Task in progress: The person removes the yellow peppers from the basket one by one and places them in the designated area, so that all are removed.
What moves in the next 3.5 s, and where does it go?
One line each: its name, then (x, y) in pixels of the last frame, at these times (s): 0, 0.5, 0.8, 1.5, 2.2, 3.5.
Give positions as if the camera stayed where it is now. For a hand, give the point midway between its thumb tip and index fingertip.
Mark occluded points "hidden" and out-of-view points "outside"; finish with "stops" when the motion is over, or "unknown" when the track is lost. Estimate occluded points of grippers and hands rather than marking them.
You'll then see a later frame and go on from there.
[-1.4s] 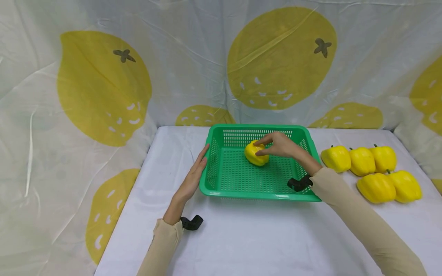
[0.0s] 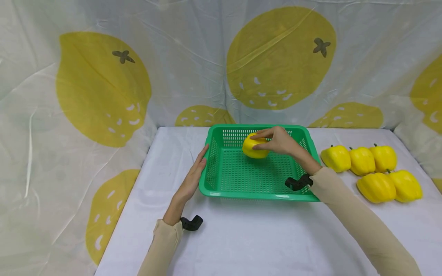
yellow bell pepper: (256, 146) (296, 134) (322, 138) (353, 173) (349, 184) (348, 185)
right hand: (249, 143) (293, 130) (322, 135) (351, 169) (345, 181) (345, 181)

